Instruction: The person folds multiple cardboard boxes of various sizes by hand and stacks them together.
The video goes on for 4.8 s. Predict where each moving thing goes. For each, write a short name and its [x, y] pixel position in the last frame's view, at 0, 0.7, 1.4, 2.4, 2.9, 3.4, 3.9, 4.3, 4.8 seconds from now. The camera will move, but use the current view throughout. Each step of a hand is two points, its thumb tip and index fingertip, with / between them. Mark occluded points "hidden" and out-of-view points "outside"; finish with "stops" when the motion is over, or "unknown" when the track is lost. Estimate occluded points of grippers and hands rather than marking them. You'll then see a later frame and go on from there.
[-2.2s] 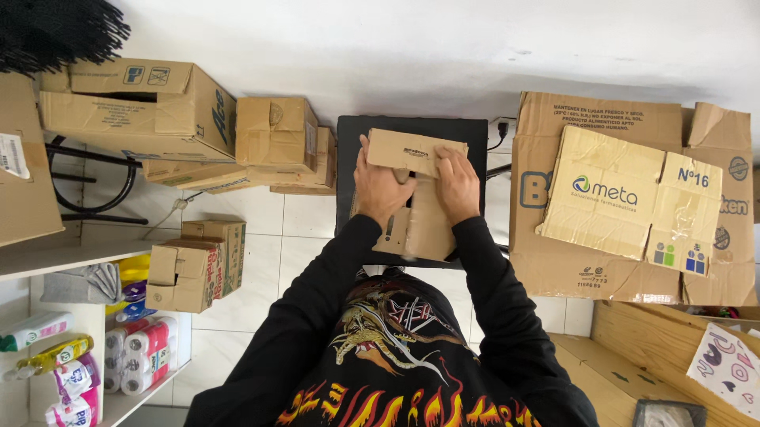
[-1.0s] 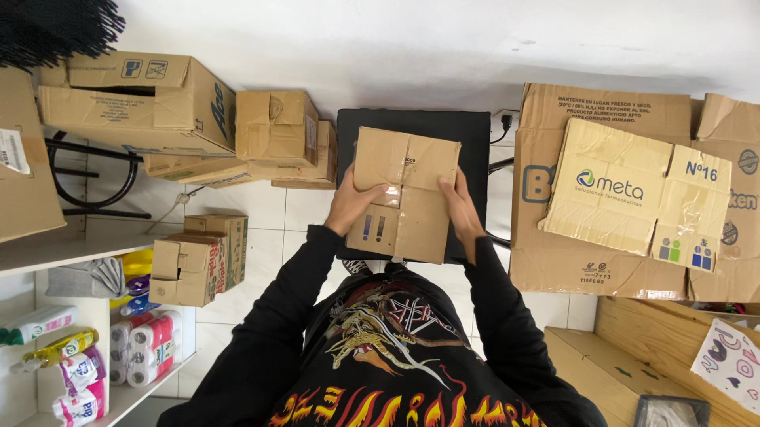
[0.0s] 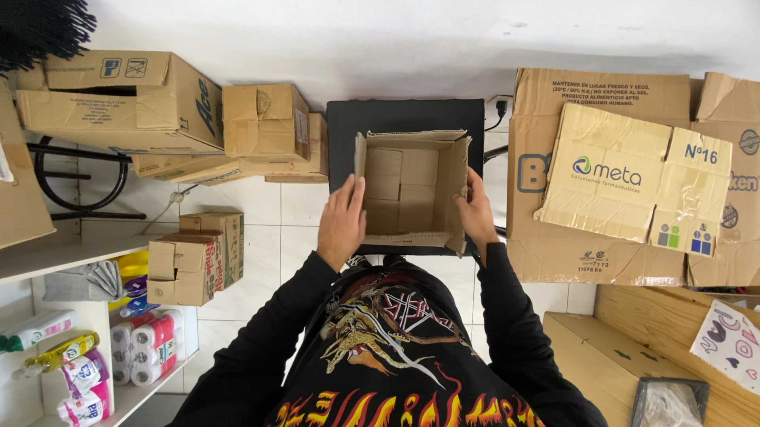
small brown box with blue label and dashed markings: [411, 190] [416, 191] [414, 189] [417, 190] [413, 195] [406, 198] [322, 175] [247, 136] [238, 121]
left hand: [364, 216]/[359, 185] [390, 250]/[403, 202] [390, 224]/[395, 202] [400, 184]/[383, 164] [382, 180]/[366, 163] [383, 214]/[359, 197] [314, 212]/[293, 208] [257, 172]/[246, 179] [264, 159]/[250, 167]
right hand: [457, 197]/[466, 167] [454, 163]/[448, 130] [463, 166]/[471, 140] [429, 164]/[423, 154] [431, 182]/[421, 164] [437, 212]/[450, 198] [362, 175]/[371, 141] [277, 125]/[278, 95] [272, 107]/[257, 83]

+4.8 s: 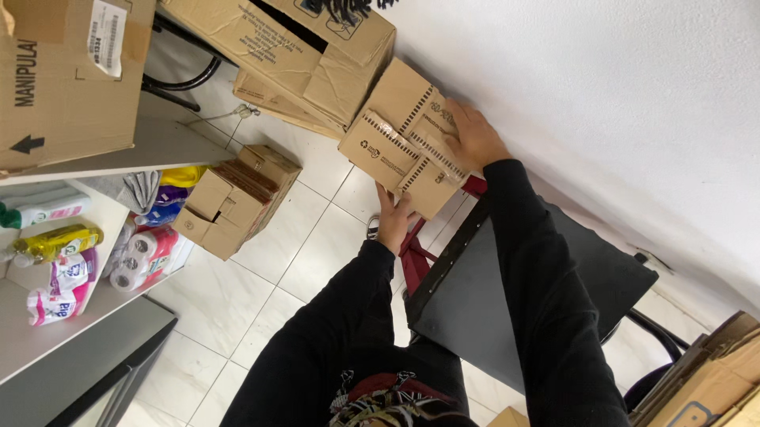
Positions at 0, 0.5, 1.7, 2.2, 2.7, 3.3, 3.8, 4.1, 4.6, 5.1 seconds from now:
small brown box with blue label and dashed markings: [407, 139] [420, 133] [433, 141] stops
small yellowish Meta Nº16 box: hidden hidden [715, 417] [691, 396] [674, 420] [595, 376] [590, 356] [598, 336] [554, 312] [520, 311]
left hand: [408, 195]/[379, 183] [410, 193]/[384, 179] outside [691, 422]/[672, 379] [649, 397]/[648, 422] outside outside [615, 411]/[626, 394] [565, 372]/[569, 353] [489, 351]/[492, 317]
right hand: [448, 140]/[450, 103] [435, 158]/[431, 124] outside outside outside outside outside outside/[735, 385] [622, 376]/[632, 348] [581, 361]/[594, 336]

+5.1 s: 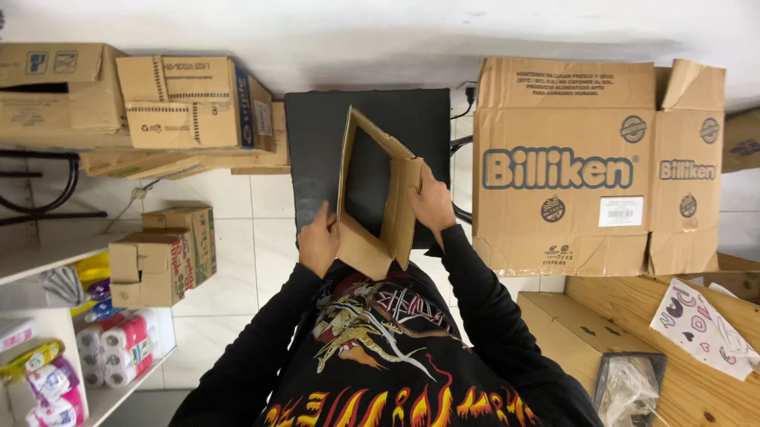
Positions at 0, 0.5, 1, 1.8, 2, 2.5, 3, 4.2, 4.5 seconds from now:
left hand: [338, 226]/[326, 201] [344, 220]/[349, 195] [372, 241]/[387, 193] [379, 202]/[359, 168] [378, 184]/[346, 149] [376, 180]/[340, 148] [345, 171]/[331, 153] [342, 177]/[341, 169] [363, 204]/[341, 173]
right hand: [412, 188]/[417, 165] [427, 169]/[419, 136] [417, 157]/[405, 126] [405, 155]/[423, 105] [386, 161]/[391, 132] [387, 154]/[381, 139] [399, 149]/[393, 135] [427, 173]/[422, 161] [405, 189]/[418, 161]

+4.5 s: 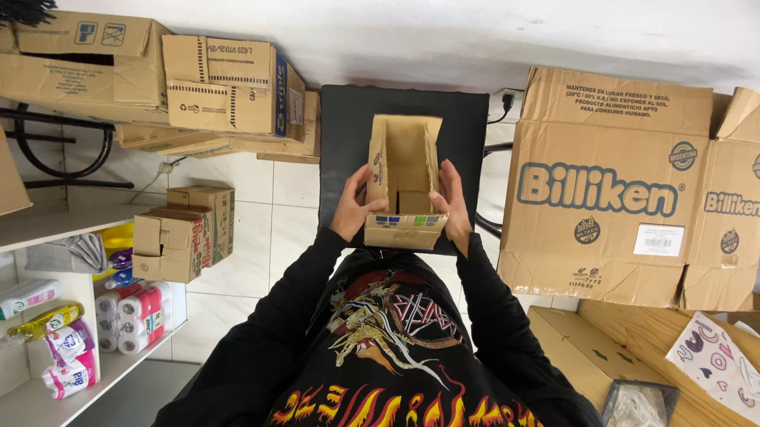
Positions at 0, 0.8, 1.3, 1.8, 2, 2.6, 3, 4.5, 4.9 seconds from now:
small yellowish Meta Nº16 box: [404, 184] [406, 199] [403, 193] [401, 196] [403, 195] [396, 201] [395, 205] [191, 70] [193, 55]
left hand: [387, 202]/[367, 168] [388, 250]/[390, 209] [381, 215]/[396, 162] [400, 193]/[374, 160] [407, 185]/[369, 154] [401, 198]/[386, 179] [384, 214]/[364, 196] [231, 106]/[229, 115] [282, 142]/[283, 140]
right hand: [431, 191]/[447, 164] [442, 205]/[442, 181] [430, 168]/[435, 153] [412, 172]/[409, 154] [408, 170]/[405, 157] [403, 201]/[405, 170] [419, 215]/[436, 200] [241, 86]/[230, 49] [291, 122]/[292, 100]

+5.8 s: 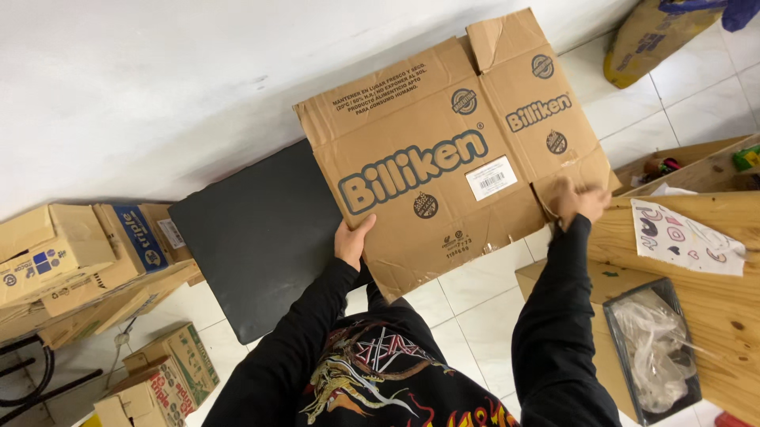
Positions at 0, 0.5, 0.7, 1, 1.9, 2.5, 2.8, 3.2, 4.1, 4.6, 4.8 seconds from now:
large brown Billiken box: [451, 154] [447, 155] [424, 145] [373, 164] [269, 230] [270, 239] [249, 254] [240, 255] [256, 222] [257, 224] [262, 225]
left hand: [374, 218]/[359, 215] [356, 230]/[346, 222] [329, 251]/[317, 238] [259, 296]/[247, 280] [108, 364]/[136, 351] [72, 372]/[87, 386] [73, 357]/[85, 373] [53, 334]/[72, 351] [165, 374]/[91, 319] [188, 371]/[181, 329] [199, 335]/[183, 340]
right hand: [559, 178]/[592, 184] [595, 183]/[599, 186] [591, 186]/[594, 187] [558, 199]/[555, 191] [421, 202]/[403, 190] [384, 193]/[388, 194] [374, 149]/[354, 141] [369, 203]/[352, 176] [274, 158]/[273, 136] [268, 163]/[268, 147] [293, 155]/[286, 138]

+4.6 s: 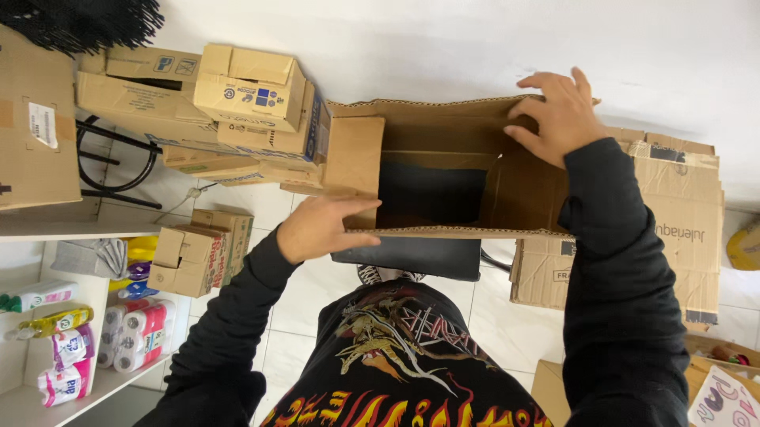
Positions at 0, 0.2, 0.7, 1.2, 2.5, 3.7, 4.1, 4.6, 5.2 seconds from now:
large brown Billiken box: [449, 172] [452, 175] [441, 172] [432, 167] [446, 177] [428, 160] [448, 150] [431, 188] [428, 186]
left hand: [376, 244]/[377, 210] [383, 224]/[357, 220] [378, 165]/[358, 121] [398, 147]/[368, 148] [382, 137]/[364, 114] [318, 223]/[291, 169] [300, 196]/[308, 175] [318, 178]/[325, 172] [353, 197]/[320, 153]
right hand: [513, 132]/[520, 119] [551, 138]/[557, 123] [523, 163]/[584, 112] [479, 137]/[479, 137] [479, 181]/[478, 159] [569, 235]/[572, 210] [549, 235]/[533, 227] [541, 219]/[533, 203] [477, 174]/[483, 164]

